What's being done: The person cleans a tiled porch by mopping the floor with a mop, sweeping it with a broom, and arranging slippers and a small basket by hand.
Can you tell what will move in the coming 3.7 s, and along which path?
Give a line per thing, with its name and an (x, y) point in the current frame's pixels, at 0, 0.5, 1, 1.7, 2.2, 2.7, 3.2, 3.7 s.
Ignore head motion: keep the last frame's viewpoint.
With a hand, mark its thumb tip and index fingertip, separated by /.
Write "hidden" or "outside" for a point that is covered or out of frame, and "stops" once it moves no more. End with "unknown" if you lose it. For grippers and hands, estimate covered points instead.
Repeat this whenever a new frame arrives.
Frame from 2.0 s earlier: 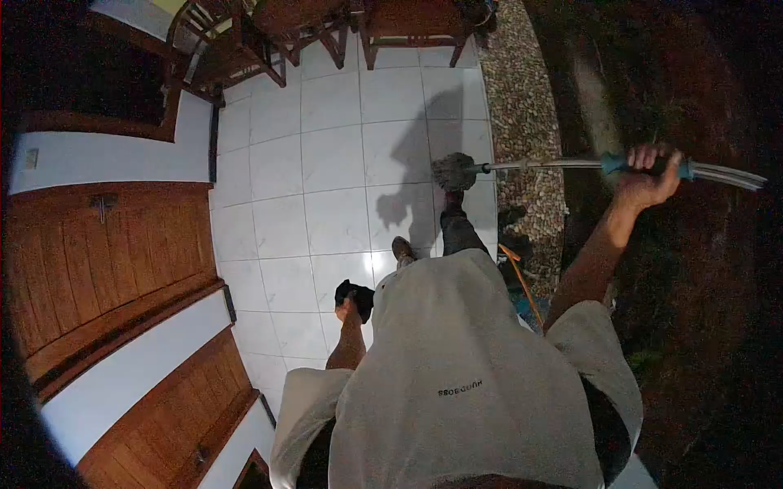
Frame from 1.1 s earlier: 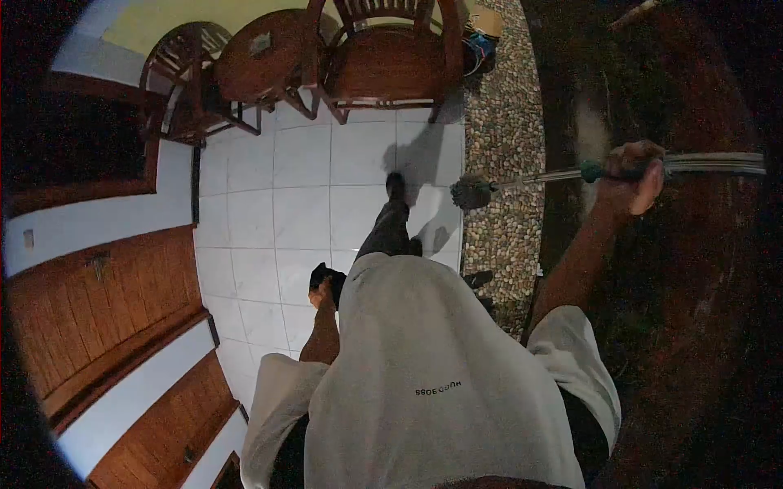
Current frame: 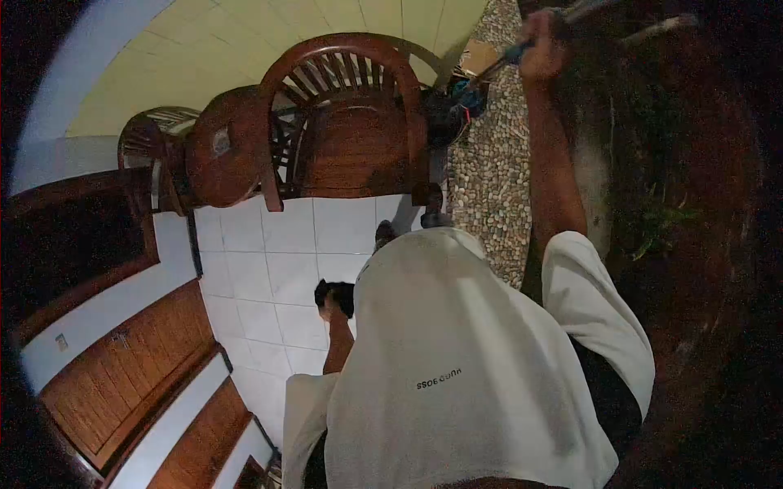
mop with metal and teal handle: (504, 61) (442, 34) (434, 32) (433, 51) stops
black cloth: (335, 296) (368, 310) (373, 311) (354, 297) (313, 277) (314, 283) (410, 365) hidden
left hand: (334, 291)/(329, 286) (378, 307)/(373, 304) (379, 300)/(375, 296) (363, 293)/(361, 289) (313, 278)/(314, 274) (319, 273)/(321, 281) (408, 370)/(408, 363) (401, 424)/(409, 420)
right hand: (558, 31)/(545, 23) (451, 19)/(439, 18) (426, 23)/(446, 16) (467, 49)/(481, 47) (491, 288)/(488, 292) (423, 308)/(425, 307) (328, 397)/(326, 390) (394, 442)/(407, 432)

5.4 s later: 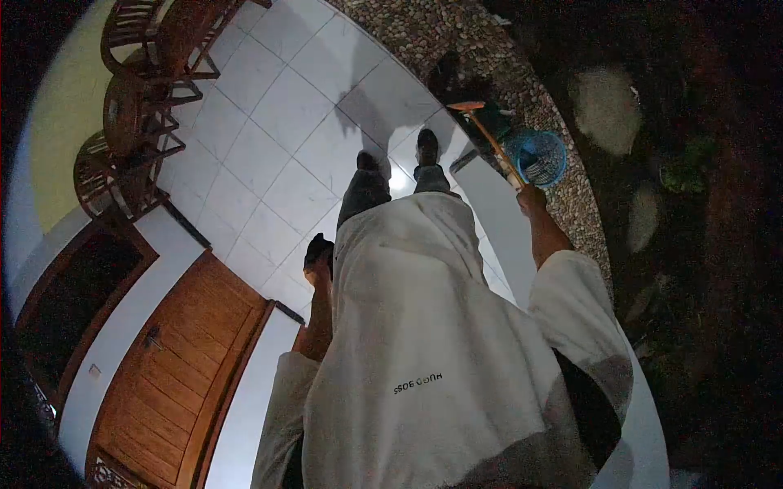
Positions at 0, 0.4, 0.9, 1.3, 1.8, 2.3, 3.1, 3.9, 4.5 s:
black cloth: (319, 251) (325, 255) (325, 261) (306, 250) (309, 131) (340, 90) (330, 53) (321, 62) (324, 57)
orange broom with black bristles: (495, 145) (500, 123) (457, 70) (450, 83) (344, 60) (303, 69) (317, 48) (338, 66) (340, 60)
pair of dark slippers: (448, 76) (448, 76) (448, 76) (448, 76) (448, 76) (448, 76) (448, 76) (456, 75) (439, 62)
left hand: (320, 254)/(317, 244) (325, 253)/(319, 248) (333, 254)/(329, 246) (314, 246)/(310, 240) (303, 132)/(312, 129) (340, 88)/(347, 88) (320, 50)/(325, 49) (312, 57)/(315, 56) (316, 54)/(318, 51)
right hand: (521, 194)/(524, 198) (532, 161)/(537, 169) (477, 105)/(471, 110) (460, 113)/(456, 120) (391, 126)/(385, 133) (368, 104)/(373, 107) (432, 66)/(435, 69) (445, 82)/(451, 83) (434, 68)/(440, 63)

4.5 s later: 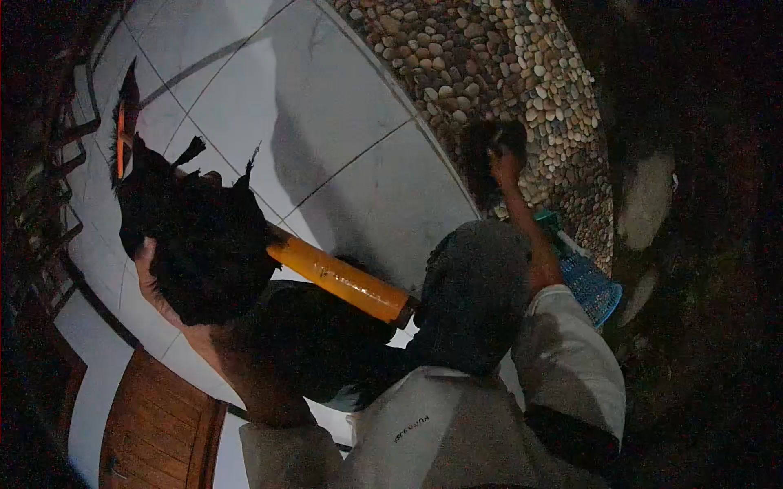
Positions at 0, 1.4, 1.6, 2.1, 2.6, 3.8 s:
black cloth: (196, 238) outside hidden hidden hidden outside
orange broom with black bristles: (275, 242) outside hidden hidden hidden hidden
pair of dark slippers: (499, 142) (436, 49) stops
left hand: (144, 253)/(166, 189) outside unknown
right hand: (491, 154)/(501, 145) outside unknown

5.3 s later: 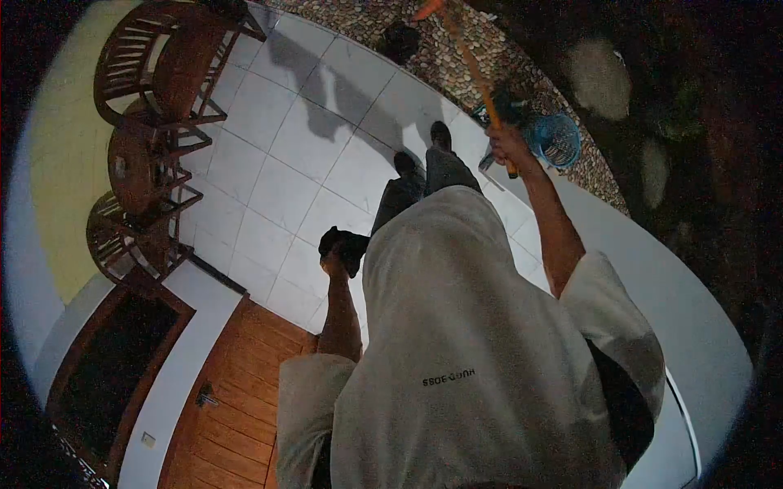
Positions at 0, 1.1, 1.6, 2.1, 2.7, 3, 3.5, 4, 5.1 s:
black cloth: (344, 248) (375, 287) (384, 307) (358, 307) (355, 309) (356, 313) (362, 322) (357, 315) (374, 330)
orange broom with black bristles: (476, 76) (455, 182) (501, 164) (517, 202) (513, 232) (493, 243) (518, 219) (431, 218) (382, 205)
left hand: (340, 245)/(337, 241) (365, 289)/(365, 282) (380, 306)/(378, 302) (351, 306)/(350, 298) (354, 309)/(350, 300) (357, 308)/(353, 302) (358, 321)/(356, 313) (354, 314)/(353, 310) (370, 328)/(366, 324)
right hand: (490, 124)/(494, 130) (486, 214)/(489, 217) (518, 222)/(521, 221) (520, 245)/(523, 254) (517, 270)/(520, 270) (506, 293)/(508, 294) (513, 267)/(517, 270) (470, 253)/(476, 254) (425, 217)/(427, 212)

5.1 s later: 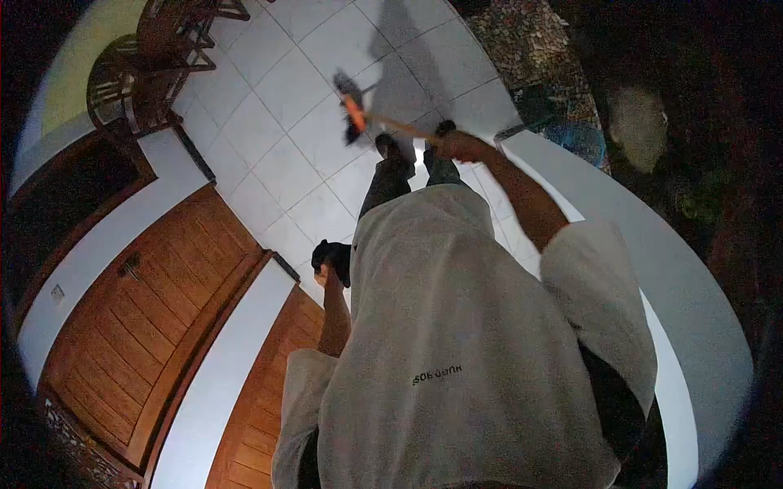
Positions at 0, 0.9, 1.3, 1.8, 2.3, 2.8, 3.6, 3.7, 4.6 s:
black cloth: (333, 259) (303, 260) (306, 265) (299, 247) (284, 234) (278, 233) (268, 174) (264, 182) (296, 244)
orange broom with black bristles: (401, 127) (297, 187) (362, 115) (403, 95) (260, 147) outside (513, 110) (508, 112) (483, 161)
left hand: (330, 255)/(327, 249) (301, 256)/(297, 251) (304, 262)/(301, 257) (294, 245)/(295, 237) (278, 233)/(279, 229) (275, 231)/(276, 226) (264, 173)/(264, 166) (261, 178)/(261, 169) (293, 241)/(291, 230)
right hand: (442, 160)/(445, 156) (354, 194)/(359, 199) (402, 123)/(399, 126) (397, 140)/(401, 153) (281, 141)/(288, 144) outside/(342, 0) (490, 145)/(489, 150) (481, 149)/(478, 155) (457, 209)/(457, 216)

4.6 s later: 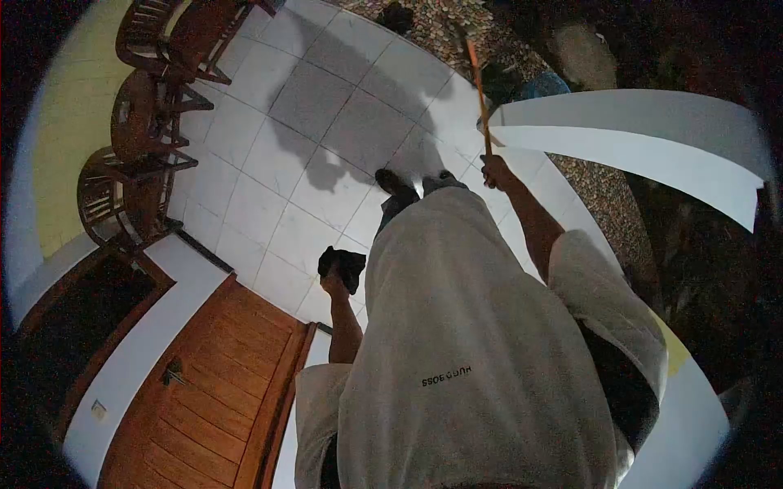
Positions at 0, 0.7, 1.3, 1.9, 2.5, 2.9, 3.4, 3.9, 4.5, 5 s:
black cloth: (343, 267) (406, 297) (446, 326) (499, 345) (529, 335) (577, 315) (600, 318) (636, 285) (638, 264) (628, 212)
orange broom with black bristles: (482, 104) (521, 127) (520, 197) (569, 261) (608, 263) (623, 241) (644, 243) (631, 270) (626, 276) (619, 227)
left hand: (338, 264)/(333, 254) (404, 300)/(399, 292) (440, 328)/(438, 320) (497, 344)/(492, 338) (528, 335)/(522, 332) (576, 316)/(571, 316) (599, 318)/(593, 318) (637, 287)/(624, 291) (639, 263)/(631, 267) (629, 211)/(620, 215)
right hand: (483, 157)/(486, 165) (513, 172)/(515, 178) (532, 217)/(536, 222) (583, 271)/(586, 276) (619, 278)/(620, 279) (634, 247)/(637, 249) (654, 251)/(656, 253) (645, 272)/(647, 269) (647, 261)/(648, 259) (634, 159)/(633, 159)

